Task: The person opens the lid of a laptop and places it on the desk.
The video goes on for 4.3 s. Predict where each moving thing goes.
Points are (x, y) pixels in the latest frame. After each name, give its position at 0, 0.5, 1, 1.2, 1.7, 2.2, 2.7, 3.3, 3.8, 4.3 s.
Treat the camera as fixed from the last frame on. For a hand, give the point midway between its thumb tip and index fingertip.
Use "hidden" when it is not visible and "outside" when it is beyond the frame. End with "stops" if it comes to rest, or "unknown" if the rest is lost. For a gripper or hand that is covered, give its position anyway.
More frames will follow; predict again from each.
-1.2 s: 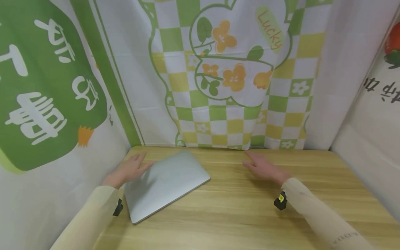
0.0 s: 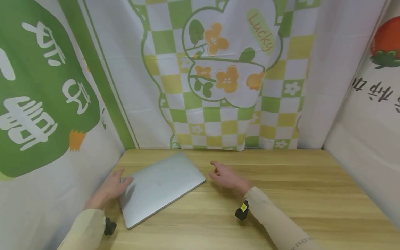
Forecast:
silver laptop: (161, 186) (161, 186) (161, 186) (161, 186) (161, 186) (160, 186) (163, 187) (168, 188) (174, 188) (183, 187)
left hand: (124, 171) (125, 173) (124, 175) (123, 176) (119, 180) (120, 183) (123, 183) (130, 181) (136, 180) (146, 178)
right hand: (205, 166) (202, 169) (198, 169) (196, 170) (193, 172) (192, 173) (194, 176) (199, 180) (205, 181) (213, 183)

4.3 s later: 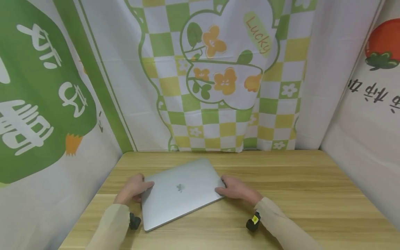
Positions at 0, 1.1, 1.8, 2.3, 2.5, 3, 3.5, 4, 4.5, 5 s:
silver laptop: (182, 190) (192, 190) (202, 189) (209, 189) (212, 188) (218, 190) (223, 191) (228, 192) (230, 193) (231, 194)
left hand: (144, 182) (155, 180) (166, 177) (172, 176) (176, 175) (182, 175) (188, 175) (192, 175) (195, 175) (196, 174)
right hand: (212, 185) (222, 187) (231, 185) (237, 185) (240, 185) (247, 186) (252, 188) (257, 189) (261, 194) (261, 195)

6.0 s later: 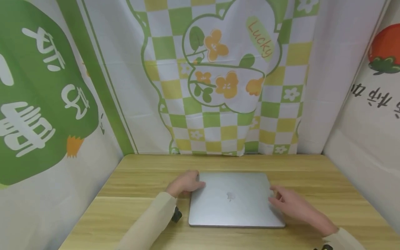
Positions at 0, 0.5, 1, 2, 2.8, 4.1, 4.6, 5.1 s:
left hand: (196, 179) (193, 184) (193, 189) (190, 201) (188, 208) unknown
right hand: (261, 192) (245, 195) (237, 200) (224, 215) stops

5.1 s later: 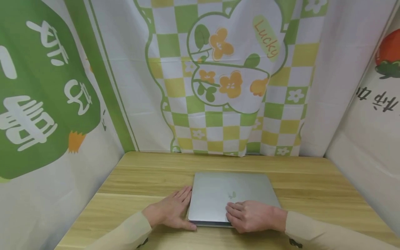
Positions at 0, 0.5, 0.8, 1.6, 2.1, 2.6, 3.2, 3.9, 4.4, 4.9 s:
right hand: (223, 217) (223, 216) (223, 215) (224, 212) (224, 209) (225, 204) (226, 197) (225, 194) (225, 186) (227, 170)

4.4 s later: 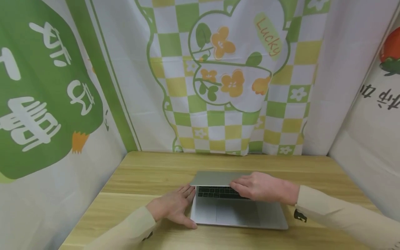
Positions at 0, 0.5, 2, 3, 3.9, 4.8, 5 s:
silver laptop: (236, 197) (236, 196) (236, 187) (236, 184) (236, 182) stops
right hand: (227, 186) (229, 170) (228, 149) (231, 144) (236, 140) (238, 134) (239, 133)

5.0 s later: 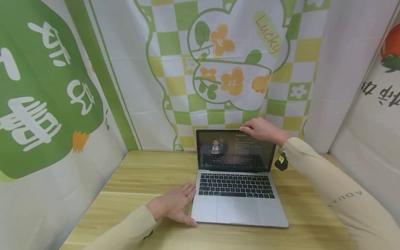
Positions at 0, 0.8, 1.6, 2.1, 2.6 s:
right hand: (239, 131) (240, 128) (244, 126) (250, 126) (256, 126)

